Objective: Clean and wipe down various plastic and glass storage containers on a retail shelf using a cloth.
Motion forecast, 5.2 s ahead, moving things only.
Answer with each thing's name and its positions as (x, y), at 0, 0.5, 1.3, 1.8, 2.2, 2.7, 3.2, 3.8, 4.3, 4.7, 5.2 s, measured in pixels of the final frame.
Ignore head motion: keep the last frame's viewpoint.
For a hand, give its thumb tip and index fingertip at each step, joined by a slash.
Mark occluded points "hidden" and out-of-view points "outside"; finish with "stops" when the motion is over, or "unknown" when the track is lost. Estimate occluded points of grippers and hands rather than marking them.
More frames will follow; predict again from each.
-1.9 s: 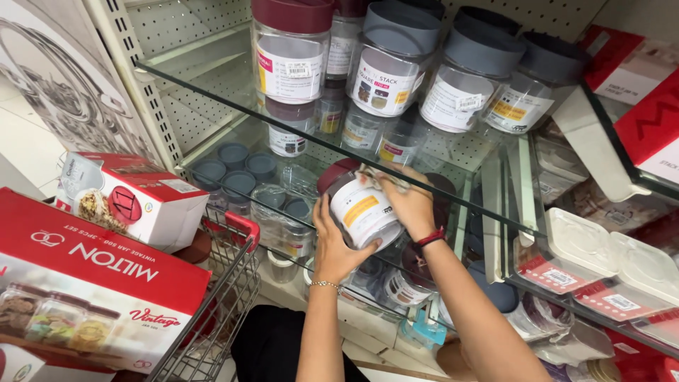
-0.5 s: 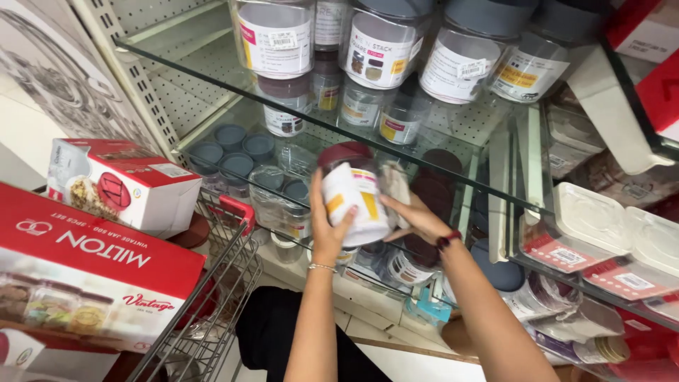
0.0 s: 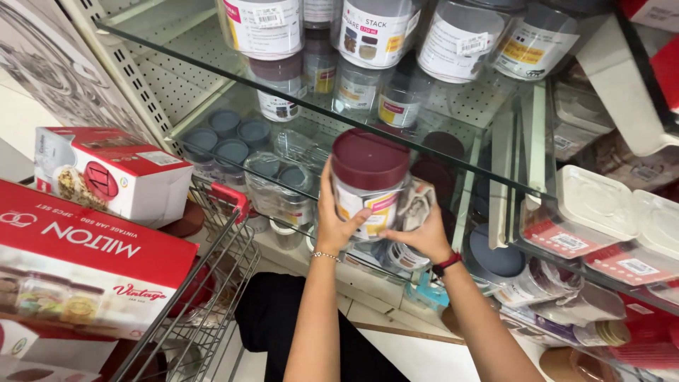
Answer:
large clear jar with maroon lid: (369, 184) (322, 169) (443, 36) (463, 36) stops
clear jar with grey-blue lid: (402, 100) (402, 100) (402, 100) (402, 100) (402, 100) (402, 100) (402, 100) (362, 181) (350, 185) (340, 192) (359, 182)
off-white cleaning cloth: (416, 204) (396, 193) (488, 73) (390, 198) (369, 166) (399, 120) (423, 124) (429, 175) (355, 193) (320, 152) (364, 159)
left hand: (374, 209)/(331, 155) (340, 219)/(276, 166) (408, 103)/(378, 65) (370, 161)/(354, 118) (374, 187)/(349, 154) (369, 179)/(334, 155) (364, 175)/(334, 152) (383, 222)/(316, 162) (377, 218)/(314, 164) (370, 212)/(307, 166) (383, 215)/(321, 163)
right hand: (383, 234)/(411, 189) (358, 229)/(390, 167) (448, 96)/(491, 56) (400, 200)/(409, 179) (375, 174)/(388, 150) (393, 118)/(416, 101) (428, 104)/(440, 95) (434, 174)/(424, 157) (370, 194)/(349, 185) (326, 167)/(323, 156) (371, 166)/(377, 159)

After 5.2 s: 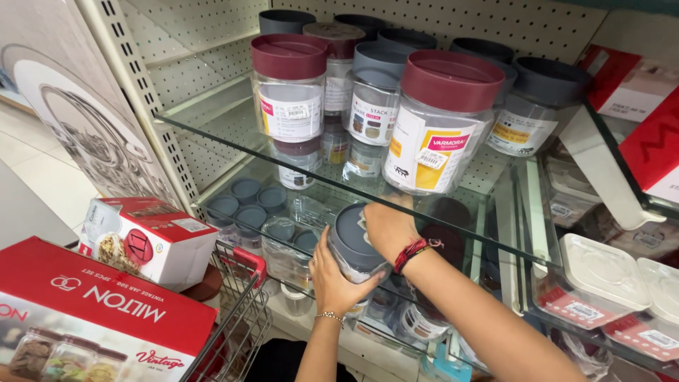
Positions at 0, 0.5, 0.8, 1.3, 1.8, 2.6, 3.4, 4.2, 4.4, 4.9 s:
clear jar with grey-blue lid: (360, 245) (356, 250) (357, 243) (360, 241) (357, 247) (344, 252) (389, 257) (373, 257) (379, 254) (373, 259)
off-white cleaning cloth: (364, 222) (350, 241) (357, 223) (369, 225) (363, 223) (325, 220) (428, 230) (368, 216) (401, 208) (373, 220)
left hand: (383, 274)/(325, 226) (378, 275)/(321, 226) (374, 269)/(322, 226) (377, 274)/(319, 227) (382, 276)/(323, 226) (372, 272)/(316, 232) (384, 291)/(344, 229) (388, 284)/(344, 228) stops
right hand: (371, 228)/(376, 221) (342, 245)/(342, 223) (340, 225)/(352, 196) (360, 208)/(365, 193) (359, 234)/(357, 208) (323, 232)/(326, 221) (419, 234)/(419, 226) (363, 223)/(362, 210) (383, 215)/(388, 202) (369, 225)/(371, 212)

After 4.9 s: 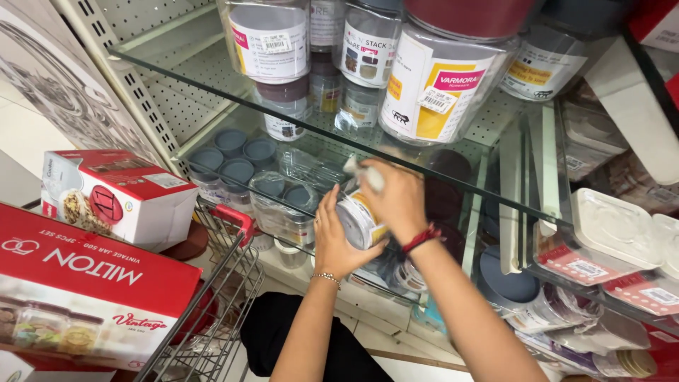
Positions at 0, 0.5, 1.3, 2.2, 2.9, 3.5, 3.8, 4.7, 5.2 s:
clear jar with grey-blue lid: (364, 215) (366, 203) (357, 211) (366, 202) (362, 206) (375, 203) (377, 216) (369, 207) (360, 227)
off-white cleaning cloth: (365, 174) (414, 184) (344, 171) (405, 180) (356, 165) (405, 176) (403, 179) (413, 191) (346, 214)
left hand: (383, 243)/(333, 184) (373, 222)/(317, 189) (382, 237)/(331, 191) (380, 225)/(309, 190) (384, 238)/(328, 189) (383, 243)/(347, 190) (399, 252)/(346, 189) (388, 242)/(327, 184) (387, 245)/(329, 190)
right hand: (361, 179)/(363, 165) (398, 177)/(408, 172) (344, 170)/(344, 168) (398, 176)/(405, 164) (347, 164)/(353, 152) (393, 173)/(399, 160) (352, 173)/(375, 154) (393, 172)/(387, 167) (345, 218)/(336, 206)

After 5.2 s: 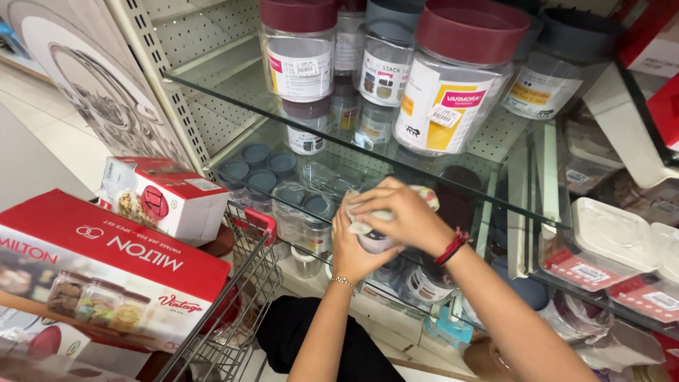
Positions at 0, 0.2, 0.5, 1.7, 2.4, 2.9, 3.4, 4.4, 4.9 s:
clear jar with grey-blue lid: (376, 228) (379, 219) (379, 219) (497, 152) (508, 172) (533, 106) (560, 119) stops
off-white cleaning cloth: (364, 215) (387, 185) (392, 206) (598, 180) (591, 251) (531, 184) (519, 177) (371, 156) (356, 142)
left hand: (400, 247)/(348, 195) (402, 246)/(345, 194) (401, 250)/(346, 195) (521, 212)/(496, 102) (517, 219)/(489, 136) (498, 198)/(516, 147) (490, 216)/(496, 173) (321, 146)/(291, 139) (294, 123)/(288, 124)
right hand: (362, 218)/(355, 208) (380, 193)/(374, 184) (379, 216)/(375, 207) (539, 207)/(592, 159) (524, 249)/(632, 199) (545, 209)/(562, 153) (528, 198)/(537, 156) (362, 156)/(381, 135) (351, 144)/(354, 139)

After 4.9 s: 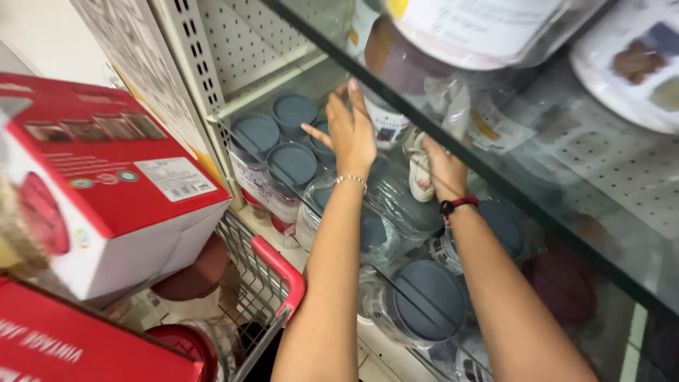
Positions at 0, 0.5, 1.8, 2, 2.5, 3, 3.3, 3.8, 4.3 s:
small clear jar with maroon lid: (395, 90) (453, 228) outside outside outside outside outside outside outside
off-white cleaning cloth: (435, 138) (473, 259) (516, 308) (542, 332) (508, 274) (506, 280) (508, 298) (511, 328) (488, 325)
left hand: (359, 90)/(346, 87) (402, 213)/(380, 213) (526, 346)/(485, 237) (523, 346)/(485, 238) (537, 349)/(475, 236) (519, 348)/(482, 233) (522, 356)/(482, 242) (512, 369)/(459, 253) outside/(436, 264)
right hand: (427, 140)/(431, 132) (466, 252)/(466, 239) (518, 297)/(511, 279) (537, 357)/(508, 303) (520, 294)/(523, 244) (495, 261)/(494, 238) (521, 247)/(524, 249) (498, 313)/(517, 300) (465, 327)/(464, 287)

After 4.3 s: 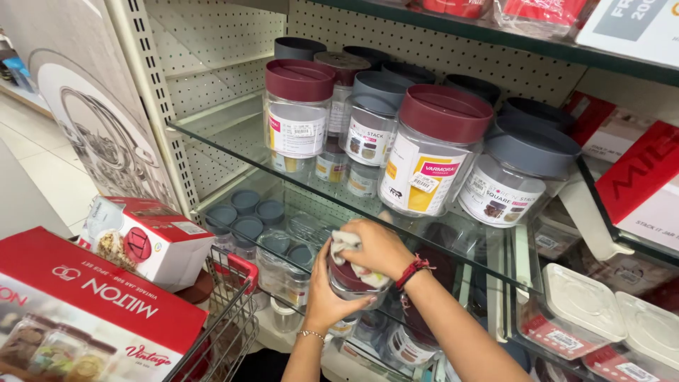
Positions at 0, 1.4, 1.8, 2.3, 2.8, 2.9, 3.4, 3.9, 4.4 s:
small clear jar with maroon lid: (354, 278) (364, 282) (370, 278) (353, 270) (362, 274) (362, 271) (363, 266) (355, 268) (349, 272)
off-white cleaning cloth: (353, 255) (368, 265) (384, 272) (372, 284) (367, 248) (370, 256) (368, 236) (354, 221) (341, 215)
left hand: (373, 300)/(328, 238) (379, 313)/(339, 249) (381, 312)/(340, 251) (370, 308)/(329, 249) (380, 304)/(328, 249) (381, 304)/(328, 248) (378, 309)/(320, 250) (378, 316)/(317, 248) (369, 309)/(322, 246)
right hand: (341, 256)/(340, 241) (368, 277)/(350, 265) (372, 267)/(393, 255) (360, 282)/(356, 281) (357, 245)/(366, 234) (356, 259)/(360, 246) (353, 241)/(367, 238) (349, 212)/(354, 200) (333, 218)/(342, 200)

